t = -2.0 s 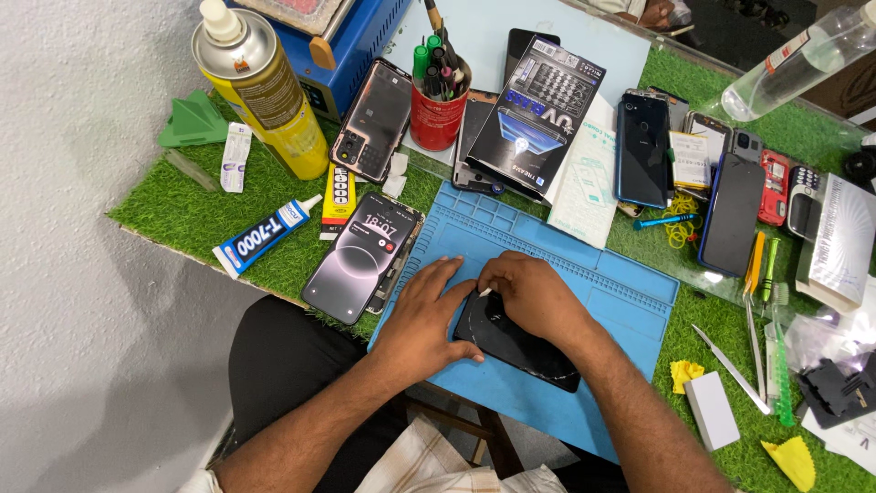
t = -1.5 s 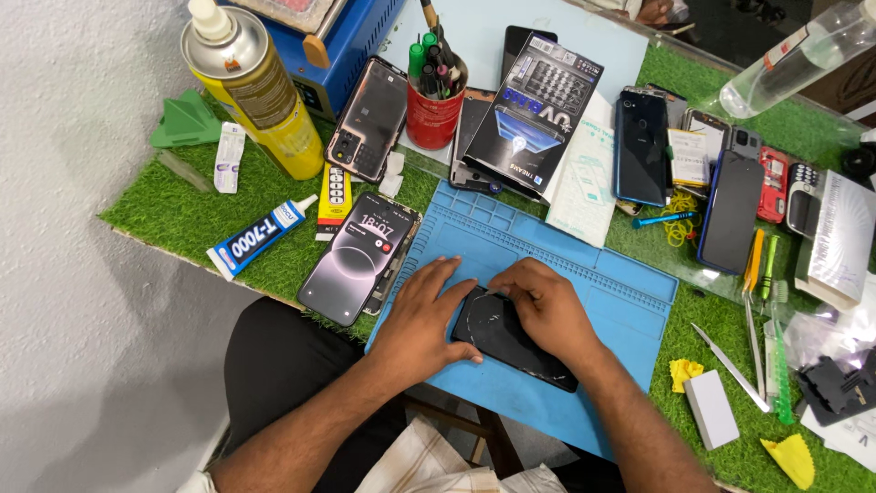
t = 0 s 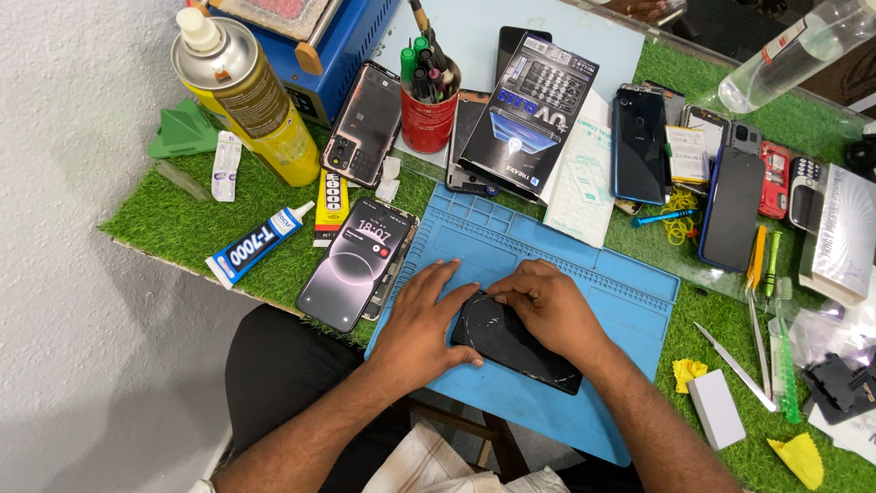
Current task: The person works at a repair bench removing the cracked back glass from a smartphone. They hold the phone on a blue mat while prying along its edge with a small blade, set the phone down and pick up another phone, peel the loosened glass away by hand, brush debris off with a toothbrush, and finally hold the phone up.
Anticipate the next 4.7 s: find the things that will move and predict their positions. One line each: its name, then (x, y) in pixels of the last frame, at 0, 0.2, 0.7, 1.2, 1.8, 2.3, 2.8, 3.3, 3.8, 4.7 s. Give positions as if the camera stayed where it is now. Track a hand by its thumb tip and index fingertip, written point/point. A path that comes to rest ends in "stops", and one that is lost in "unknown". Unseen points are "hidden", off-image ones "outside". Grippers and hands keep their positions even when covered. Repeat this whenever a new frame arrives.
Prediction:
small metal razor blade: (490, 296) (488, 296) (488, 298) (488, 297) (499, 295) (494, 296) (492, 296) (496, 298) (503, 310) (499, 323)
left hand: (479, 367)/(474, 284) (480, 368)/(474, 286) (480, 369)/(475, 286) (481, 371)/(474, 288) (479, 367)/(474, 286) (479, 369)/(474, 286) (477, 369)/(473, 286) (479, 367)/(473, 285) (480, 368)/(475, 285) (486, 347)/(488, 305)
right hand: (501, 300)/(492, 292) (505, 297)/(492, 295) (508, 300)/(502, 297) (503, 297)/(495, 298) (509, 298)/(506, 292) (503, 298)/(499, 290) (499, 299)/(498, 297) (506, 301)/(504, 299) (517, 318)/(517, 307) (513, 335)/(514, 323)

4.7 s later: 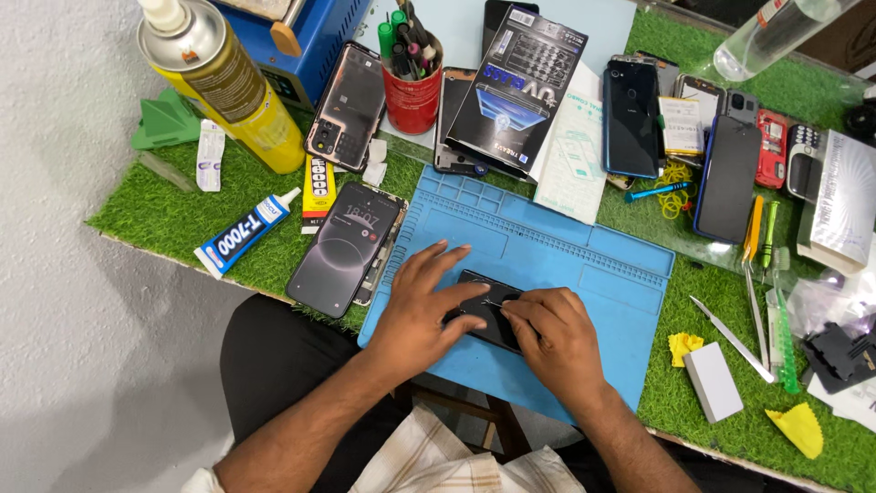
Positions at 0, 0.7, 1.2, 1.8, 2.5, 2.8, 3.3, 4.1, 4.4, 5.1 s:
black smartphone with working display: (345, 249) (345, 249) (345, 249) (345, 249) (357, 235) stops
small metal razor blade: (495, 305) (546, 313) stops
left hand: (483, 329)/(484, 288) (469, 314)/(463, 305) (382, 284)/(343, 231) (397, 297)/(363, 236) (373, 253)/(321, 187) (373, 265)/(341, 216) (372, 266)/(363, 236) (373, 253)/(315, 188) (373, 255)/(324, 193) (367, 260)/(340, 211)
right hand: (510, 316)/(510, 305) (555, 322)/(560, 313) stops

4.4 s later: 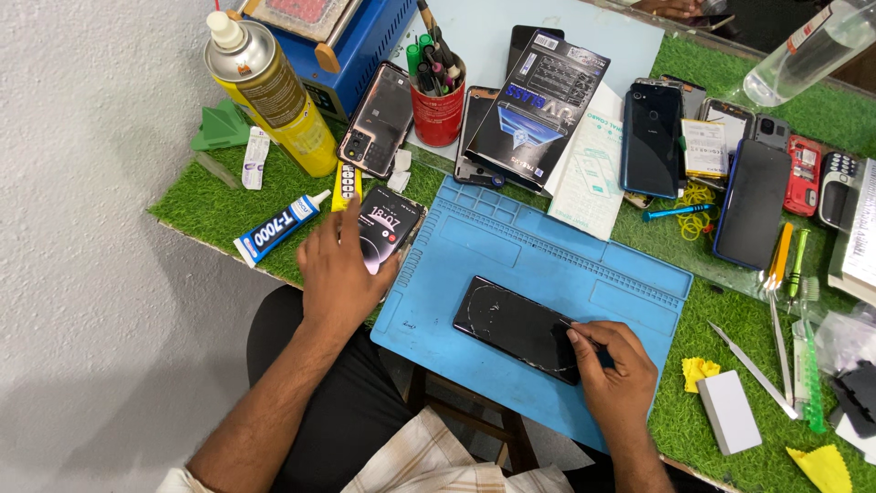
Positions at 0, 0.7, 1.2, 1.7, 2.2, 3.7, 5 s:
black smartphone with working display: (376, 238) (375, 239) (364, 233) (218, 167) (259, 147) (250, 164) (250, 164)
small metal razor blade: (565, 325) (564, 324) (567, 325) (570, 325) (569, 327) (535, 294) (520, 296)
left hand: (394, 260)/(353, 199) (388, 264)/(366, 216) (386, 263)/(331, 191) (253, 196)/(165, 132) (290, 170)/(223, 111) (474, 355)/(490, 279) (472, 357)/(495, 285)
right hand: (573, 334)/(580, 327) (572, 334)/(577, 328) (575, 334)/(581, 328) (579, 331)/(584, 323) (577, 335)/(584, 328) (548, 300)/(544, 287) (534, 291)/(521, 289)

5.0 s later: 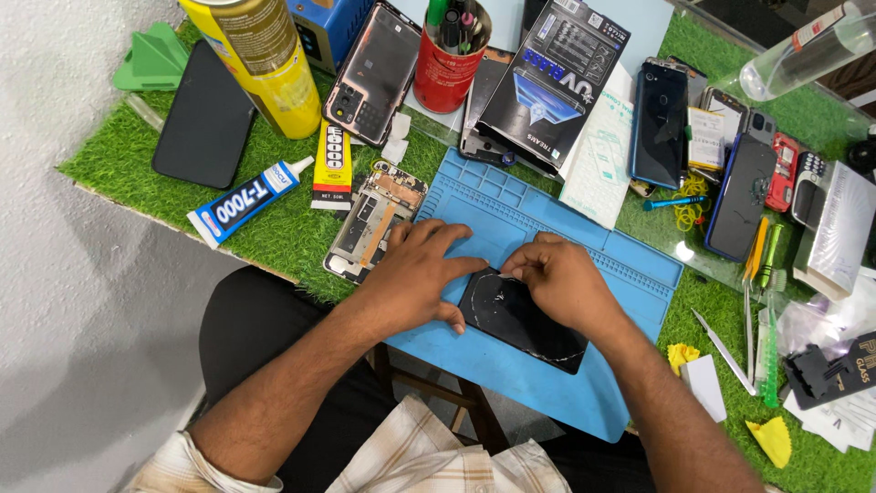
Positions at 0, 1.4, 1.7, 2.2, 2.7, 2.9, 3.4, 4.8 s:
black smartphone with cracked glass: (523, 320) (515, 316) (515, 316) (515, 316) (501, 304) (497, 304) (493, 304) (491, 289)
small metal razor blade: (505, 277) (515, 265) (513, 266) (487, 286) (472, 297) (474, 298) (474, 300) (535, 342)
left hand: (457, 339)/(481, 266) (458, 283)/(453, 281) (461, 289)/(454, 287) (457, 423)/(448, 415) (470, 331)/(463, 271) (470, 325)/(466, 274) (470, 323)/(465, 275) (490, 275)/(497, 224)
right hand: (519, 272)/(506, 270) (524, 267)/(514, 260) (524, 268)/(513, 263) (501, 288)/(499, 278) (483, 296)/(474, 288) (486, 299)/(476, 291) (487, 297)/(473, 294) (546, 348)/(540, 342)

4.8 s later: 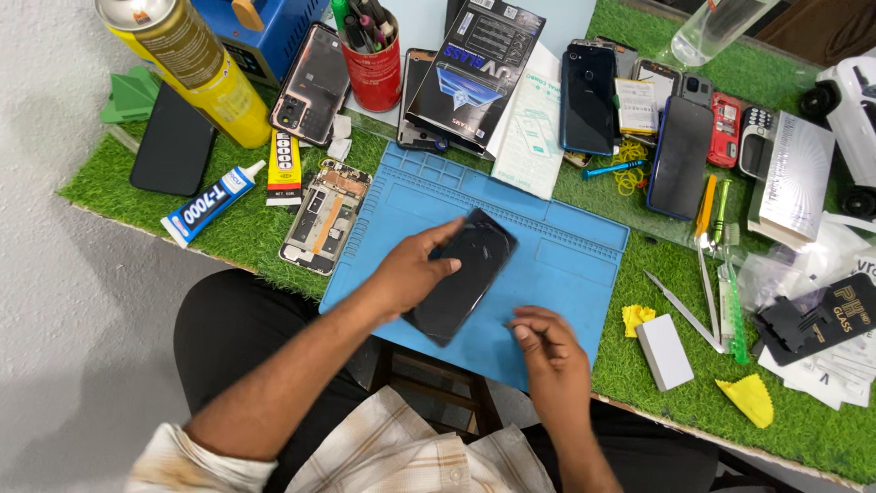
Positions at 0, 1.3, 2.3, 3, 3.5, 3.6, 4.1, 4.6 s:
black smartphone with cracked glass: (461, 277) (479, 298) stops
small metal razor blade: (509, 325) (522, 285) (532, 286) (520, 284) (518, 282) (519, 282) (535, 283) (525, 286)
left hand: (462, 264)/(465, 216) (469, 340)/(482, 277) (474, 341)/(486, 279) stops
right hand: (520, 329)/(514, 324) (531, 290)/(533, 287) (536, 292)/(536, 296) (524, 288)/(523, 295) (519, 285)/(519, 291) (521, 284)/(519, 288) (540, 293)/(536, 282) (533, 293)/(531, 294)

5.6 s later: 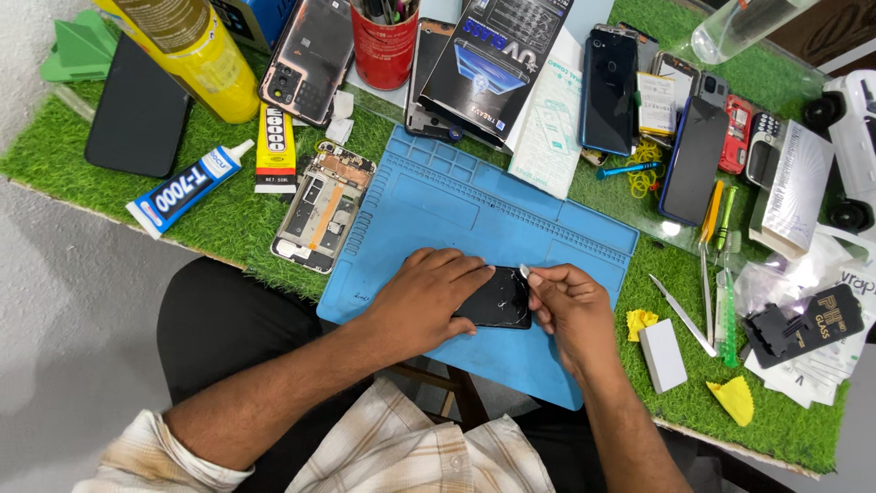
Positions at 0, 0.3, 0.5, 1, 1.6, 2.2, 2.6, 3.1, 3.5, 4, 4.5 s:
black smartphone with cracked glass: (479, 297) (481, 296) (481, 294) (478, 293) (474, 295) (461, 292) (464, 292) stops
small metal razor blade: (524, 271) (529, 275) (525, 273) (519, 271) (524, 271) (528, 285) (525, 283) (527, 284) (531, 273) (546, 282) (530, 294)
left hand: (472, 339)/(488, 270) (494, 289)/(496, 269) (504, 278)/(499, 266) (500, 262)/(495, 262) (488, 288)/(490, 286) (428, 349)/(427, 244) (408, 344)/(412, 240) (414, 341)/(424, 259) (421, 339)/(424, 256) (435, 343)/(437, 257) (440, 342)/(443, 259)
right hand: (535, 278)/(530, 277) (537, 283)/(534, 282) (530, 281)/(528, 277) (526, 281)/(523, 277) (531, 280)/(529, 278) (537, 296)/(536, 288) (538, 291)/(538, 285) (535, 292)/(536, 296) (544, 282)/(537, 277) (556, 291)/(552, 283) (538, 303)/(541, 305)

